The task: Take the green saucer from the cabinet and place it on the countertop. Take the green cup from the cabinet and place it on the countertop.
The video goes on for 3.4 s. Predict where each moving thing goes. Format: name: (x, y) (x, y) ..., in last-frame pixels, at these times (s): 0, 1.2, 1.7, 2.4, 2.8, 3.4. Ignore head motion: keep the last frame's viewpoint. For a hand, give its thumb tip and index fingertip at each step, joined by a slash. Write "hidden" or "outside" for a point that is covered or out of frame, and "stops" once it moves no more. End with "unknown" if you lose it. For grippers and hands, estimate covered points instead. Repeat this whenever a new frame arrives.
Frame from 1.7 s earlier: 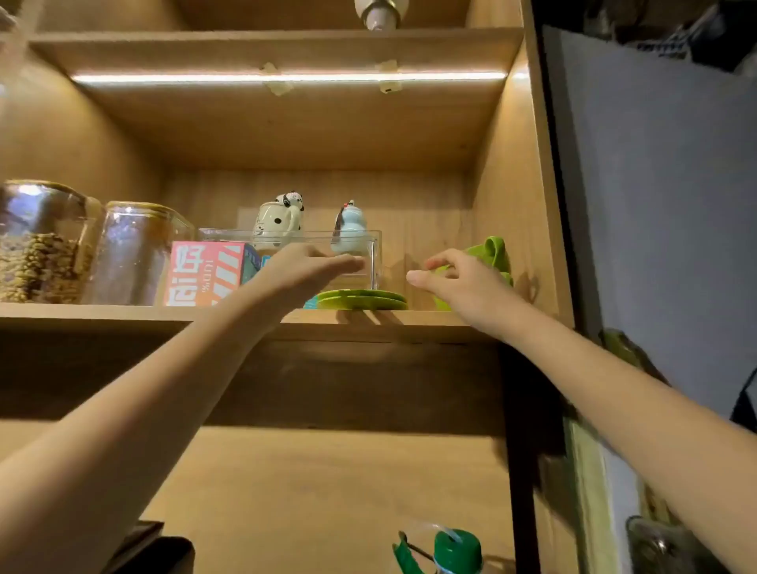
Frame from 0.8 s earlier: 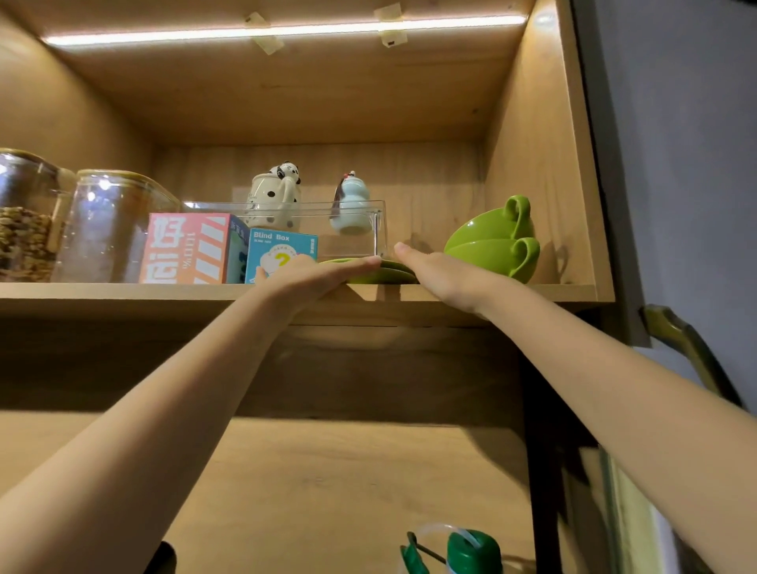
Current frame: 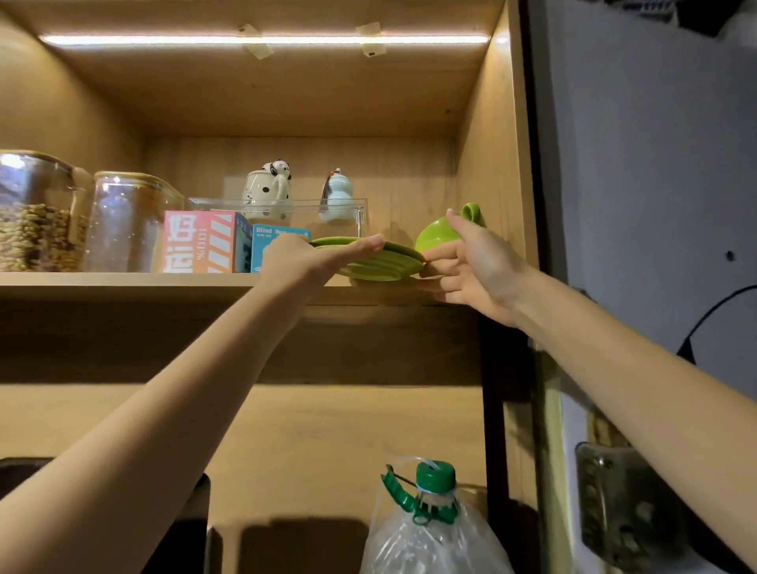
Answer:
green saucer: (369, 247) outside outside outside outside outside
left hand: (377, 234)/(343, 259) outside unknown
right hand: (445, 216)/(418, 262) outside outside outside outside outside

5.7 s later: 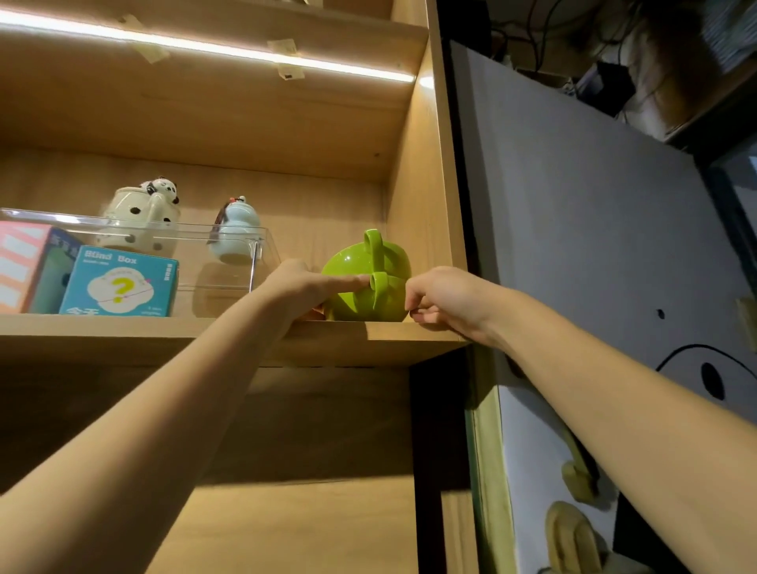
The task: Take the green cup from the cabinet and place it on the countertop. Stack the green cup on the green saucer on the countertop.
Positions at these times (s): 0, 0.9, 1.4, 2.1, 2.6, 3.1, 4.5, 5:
green cup: (367, 259) (364, 240) outside hidden hidden hidden hidden hidden
green cup: (368, 299) (369, 303) outside hidden hidden hidden hidden hidden
left hand: (374, 278)/(339, 300) (382, 262)/(337, 297) outside unknown
right hand: (401, 311)/(401, 305) (449, 252)/(422, 265) outside unknown

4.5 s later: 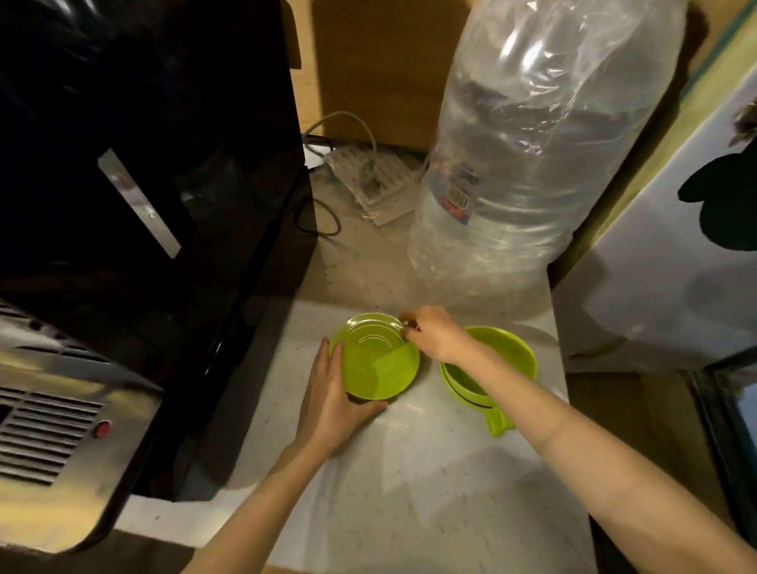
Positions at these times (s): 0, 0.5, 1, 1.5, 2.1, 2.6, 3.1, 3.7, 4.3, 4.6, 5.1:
green saucer: (375, 356) (367, 362) (350, 462) (357, 455) stops
green cup: (497, 357) (497, 357) (497, 357) (497, 357) (497, 357) (484, 359) (482, 346) (376, 326) (373, 340) stops
green cup: (479, 396) (479, 396) (479, 396) (479, 396) (479, 396) (479, 396) (479, 396) (479, 396) (479, 396) (479, 396) (484, 370)
left hand: (394, 401)/(337, 332) (382, 413)/(344, 336) (348, 551)/(324, 435) (353, 537)/(328, 429) (375, 438)/(366, 397) (468, 369)/(446, 342) (450, 367)/(448, 350) (349, 345)/(340, 312) (346, 356)/(332, 323) (381, 321)/(379, 327) (460, 383)/(459, 381)
right hand: (405, 327)/(398, 321) (406, 328)/(397, 329) (393, 432)/(390, 420) (398, 436)/(398, 425) (411, 413)/(407, 387) (528, 359)/(532, 358) (522, 355)/(520, 350) (410, 338)/(410, 328) (401, 348)/(404, 344) (450, 327)/(440, 328) (517, 374)/(511, 367)

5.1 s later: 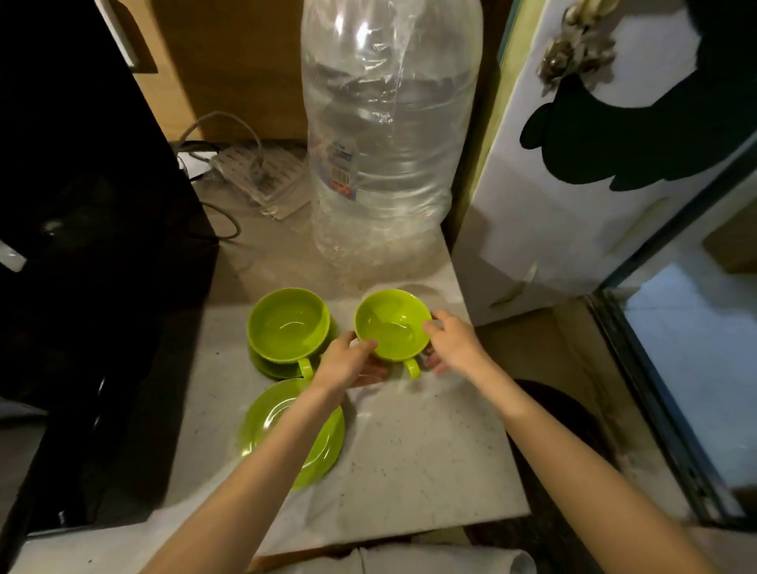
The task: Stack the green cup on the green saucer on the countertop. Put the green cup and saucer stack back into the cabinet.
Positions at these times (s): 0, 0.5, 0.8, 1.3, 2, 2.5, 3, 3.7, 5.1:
green saucer: (296, 433) (296, 433) (296, 433) (296, 433) (296, 433) (305, 455) (306, 467) (341, 255) hidden
green cup: (393, 324) (392, 317) (339, 322) (270, 424) (281, 433) (285, 428) (286, 439) (338, 179) hidden
left hand: (376, 342)/(376, 341) (373, 339)/(378, 336) (318, 343)/(327, 337) (251, 449)/(254, 433) (265, 457)/(266, 441) (249, 458)/(252, 459) (255, 471)/(253, 465) (275, 231)/(281, 230) unknown
right hand: (425, 322)/(422, 319) (423, 315)/(417, 307) (380, 313)/(372, 309) (318, 400)/(310, 392) (324, 410)/(320, 395) (334, 413)/(333, 418) (335, 437)/(342, 430) (413, 219)/(415, 216) unknown

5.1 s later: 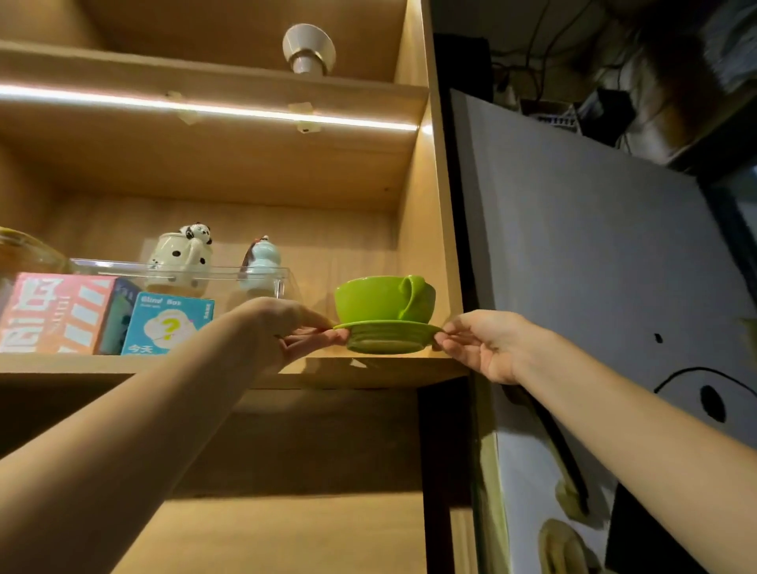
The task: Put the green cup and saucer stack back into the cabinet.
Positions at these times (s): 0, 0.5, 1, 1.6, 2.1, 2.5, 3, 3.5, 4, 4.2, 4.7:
green saucer: (388, 335) (383, 343) (376, 346) (373, 351) (373, 349) (368, 355) stops
green cup: (384, 301) (378, 314) (372, 319) (369, 326) stops
left hand: (344, 326)/(339, 330) (350, 340)/(341, 349) (318, 329)/(330, 349) (349, 409)/(338, 331) (347, 410)/(346, 327) (328, 410)/(335, 366) outside unknown
right hand: (441, 335)/(438, 332) (434, 335)/(434, 338) (440, 339)/(430, 343) (410, 388)/(413, 326) (402, 389)/(416, 328) (395, 400)/(400, 349) outside unknown

